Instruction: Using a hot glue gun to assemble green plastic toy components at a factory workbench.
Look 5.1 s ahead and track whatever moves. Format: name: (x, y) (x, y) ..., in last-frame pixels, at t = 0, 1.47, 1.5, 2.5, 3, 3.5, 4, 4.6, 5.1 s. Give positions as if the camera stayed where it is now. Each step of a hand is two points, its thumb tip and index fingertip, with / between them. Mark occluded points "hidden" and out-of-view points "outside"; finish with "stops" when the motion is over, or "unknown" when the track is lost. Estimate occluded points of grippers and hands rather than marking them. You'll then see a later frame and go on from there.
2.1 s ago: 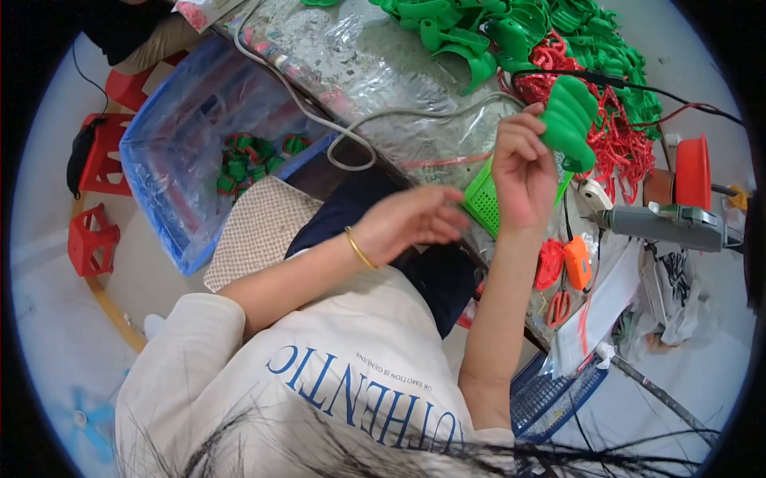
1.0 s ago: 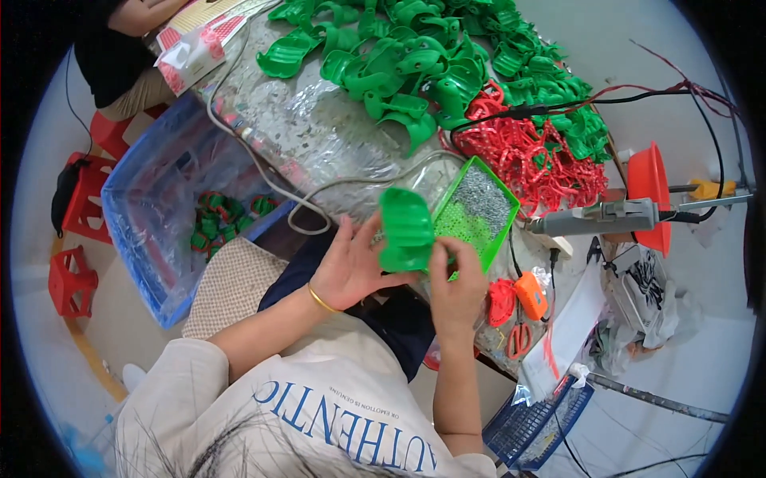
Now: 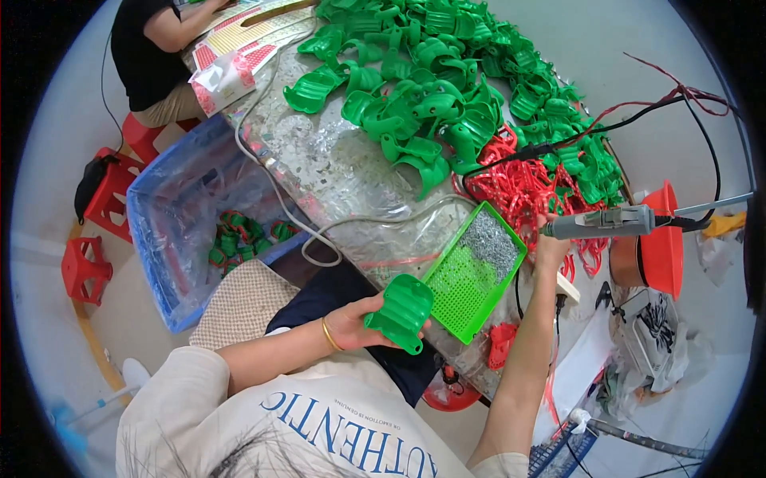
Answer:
green plastic toy jaw: (402, 312) (421, 328) (420, 328) (414, 325) (410, 327) (396, 331) (397, 337) (395, 331) (394, 329)
red U-shaped toy teeth: hidden (425, 317) (424, 317) (433, 310) (429, 306) (419, 302) (420, 313) (414, 307) (412, 303)
gray electric screwdriver: (601, 223) (601, 223) (601, 223) (601, 223) (601, 223) (601, 223) (594, 279) (524, 294) (496, 287)
left hand: (382, 293)/(419, 295) (403, 308)/(436, 316) (403, 309)/(436, 314) (404, 332)/(427, 289) (411, 348)/(426, 290) (381, 311)/(419, 305) (386, 316)/(419, 328) (383, 311)/(416, 324) (383, 308)/(415, 320)
right hand: (542, 217)/(548, 217) (455, 335)/(461, 327) (454, 335)/(461, 327) (445, 321)/(446, 317) (440, 322)/(443, 320) (436, 332)/(450, 310) (578, 288)/(585, 239) (487, 267)/(499, 258) (467, 263)/(474, 257)

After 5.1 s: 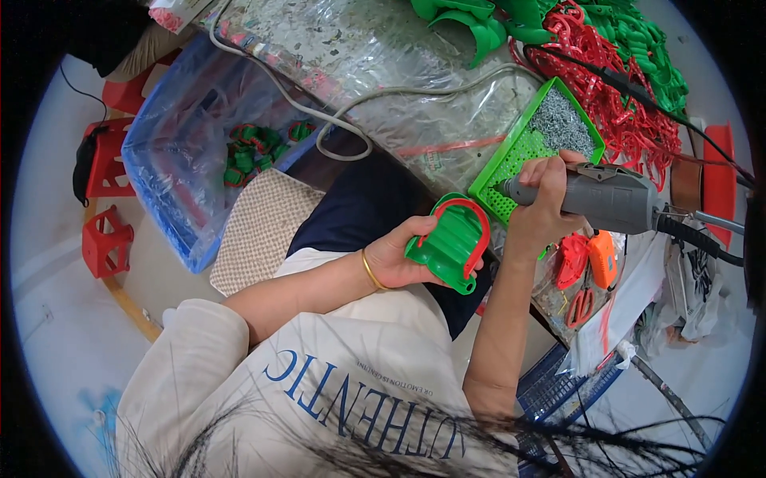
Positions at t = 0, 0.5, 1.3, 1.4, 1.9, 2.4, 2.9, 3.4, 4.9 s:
green plastic toy jaw: (450, 243) (449, 240) (452, 247) (453, 249) (434, 221) (437, 214) (438, 213) (437, 210) (434, 204)
red U-shaped toy teeth: (473, 207) (471, 203) (474, 209) (476, 210) (452, 178) (452, 171) (454, 171) (451, 168) (448, 162)
gray electric screwdriver: (591, 197) (595, 202) (608, 240) (611, 251) (653, 256) (592, 205) (588, 203) (604, 252) (604, 202)
left hand: (435, 214)/(476, 228) (433, 214)/(475, 227) (434, 225)/(475, 221) (435, 229)/(474, 219) (417, 197)/(463, 205) (417, 190)/(463, 199) (420, 193)/(462, 197) (416, 191)/(462, 192) (413, 183)/(459, 190)
right hand: (554, 157)/(561, 150) (561, 163)/(568, 154) (570, 195)/(582, 181) (575, 204)/(588, 190) (634, 224)/(644, 186) (556, 164)/(563, 156) (554, 161)/(560, 153) (573, 214)/(582, 188) (572, 162)/(579, 153)

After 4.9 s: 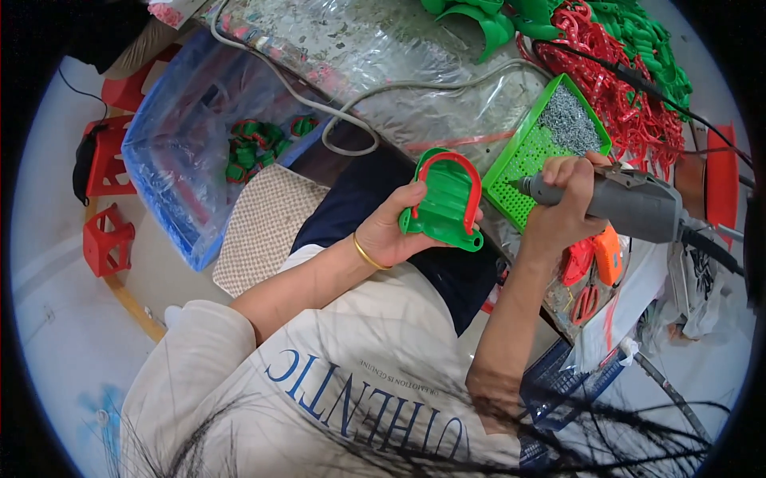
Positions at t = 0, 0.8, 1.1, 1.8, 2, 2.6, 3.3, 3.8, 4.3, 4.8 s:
green plastic toy jaw: (443, 201) (452, 201) (468, 215) (465, 219) (462, 221) (252, 158) hidden hidden hidden hidden
red U-shaped toy teeth: (457, 158) (467, 156) (486, 161) (485, 164) (481, 167) (249, 130) hidden hidden hidden hidden
gray electric screwdriver: (613, 201) (641, 218) (643, 282) (611, 268) (588, 283) (718, 244) (716, 220) (733, 213) stops
green plastic toy jaw: hidden hidden hidden hidden hidden outside outside (495, 254) (482, 229) (478, 239)
left hand: (422, 179)/(467, 187) (427, 168)/(477, 178) (448, 169)/(495, 177) (455, 176)/(494, 181) (457, 184)/(489, 185) (228, 151)/(254, 142) outside (471, 227)/(501, 174) (486, 177)/(526, 192) (468, 186)/(514, 194)
right hand: (582, 160)/(589, 151) (622, 179)/(628, 164) (604, 205)/(612, 163) (563, 192)/(572, 166) (556, 207)/(564, 181) (703, 203)/(695, 164) (697, 245)/(711, 232) (526, 239)/(530, 209) (602, 224)/(601, 207) (615, 154)/(617, 153)

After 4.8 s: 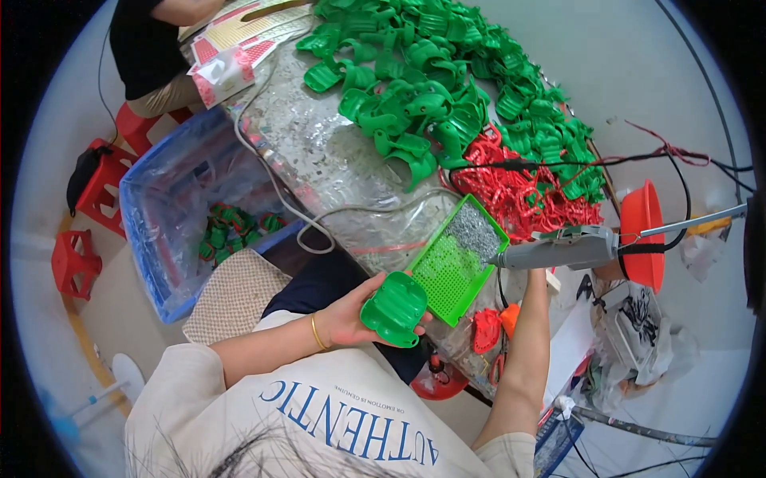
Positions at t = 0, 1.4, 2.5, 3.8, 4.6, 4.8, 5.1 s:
gray electric screwdriver: (560, 251) (560, 251) (560, 251) (560, 251) (535, 282) (512, 289) (484, 289)
green plastic toy jaw: (395, 308) (429, 294) (422, 288) (402, 307) (397, 329) (392, 325) (389, 321)
red U-shaped toy teeth: hidden (444, 273) (440, 281) (420, 275) (415, 304) (410, 301) (406, 297)
left hand: (386, 272)/(418, 277) (414, 271)/(440, 277) (419, 290)/(428, 259) (394, 286)/(420, 287) (389, 308)/(417, 320) (386, 308)/(412, 318) (382, 304)/(410, 316)
right hand: (524, 243)/(528, 242) (470, 297)/(476, 285) (447, 290)/(448, 287) (458, 299)/(464, 294) (523, 299)/(522, 276) (484, 272)/(495, 260) (457, 269)/(466, 264)

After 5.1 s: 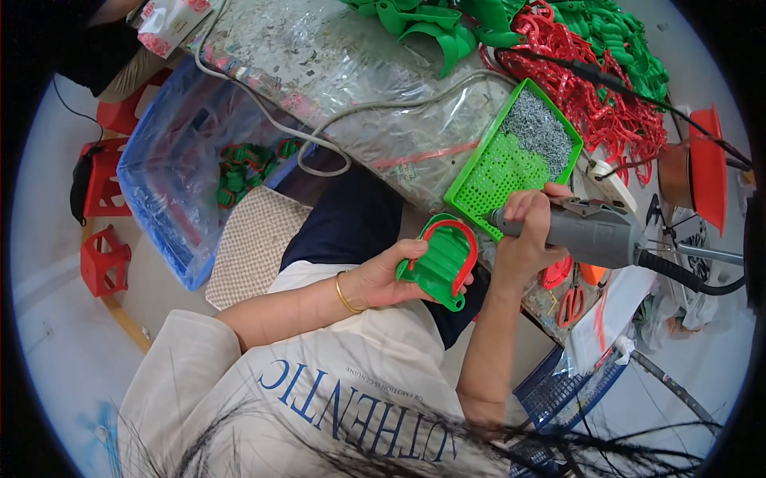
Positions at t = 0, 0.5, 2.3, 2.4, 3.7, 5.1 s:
gray electric screwdriver: (577, 228) (569, 227) (599, 242) (590, 236) (590, 274) (583, 216)
green plastic toy jaw: (438, 261) (437, 256) (435, 263) (434, 262) (428, 244) (417, 236)
red U-shaped toy teeth: (461, 227) (460, 223) (459, 225) (456, 223) (445, 202) (436, 197)
left hand: (427, 241)/(467, 253) (425, 235)/(464, 248) (419, 239)/(461, 247) (420, 239)/(460, 247) (413, 221)/(456, 229) (400, 213)/(446, 225)
right hand: (536, 191)/(547, 183) (529, 191)/(540, 183) (563, 202)/(579, 180) (552, 194)/(568, 175) (573, 242)/(579, 210) (543, 181)/(556, 165)

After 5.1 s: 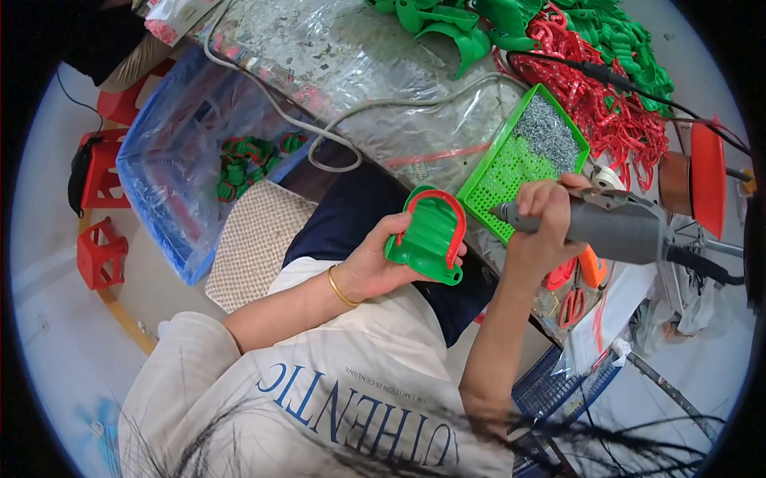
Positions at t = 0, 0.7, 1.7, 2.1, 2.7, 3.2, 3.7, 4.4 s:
gray electric screwdriver: (594, 222) (570, 214) (549, 256) (537, 249) (541, 248) (638, 236) (650, 217) (604, 218)
green plastic toy jaw: (427, 235) (424, 230) (428, 239) (430, 240) (429, 238) (404, 205) (487, 187) (424, 180)
red U-shaped toy teeth: (448, 197) (442, 192) (443, 193) (445, 194) (444, 191) (416, 154) (508, 137) (432, 137)
left hand: (412, 213)/(456, 225) (407, 206)/(451, 218) (413, 208)/(446, 213) (413, 210)/(448, 216) (412, 206)/(448, 212) (377, 179)/(445, 180) (471, 159)/(520, 172) (397, 151)/(451, 159)
right hand: (556, 186)/(569, 171) (530, 178)/(540, 172) (501, 222)/(512, 184) (489, 214)/(498, 184) (499, 217)/(516, 177) (620, 196)/(619, 171) (628, 173)/(630, 156) (567, 180)/(574, 168)

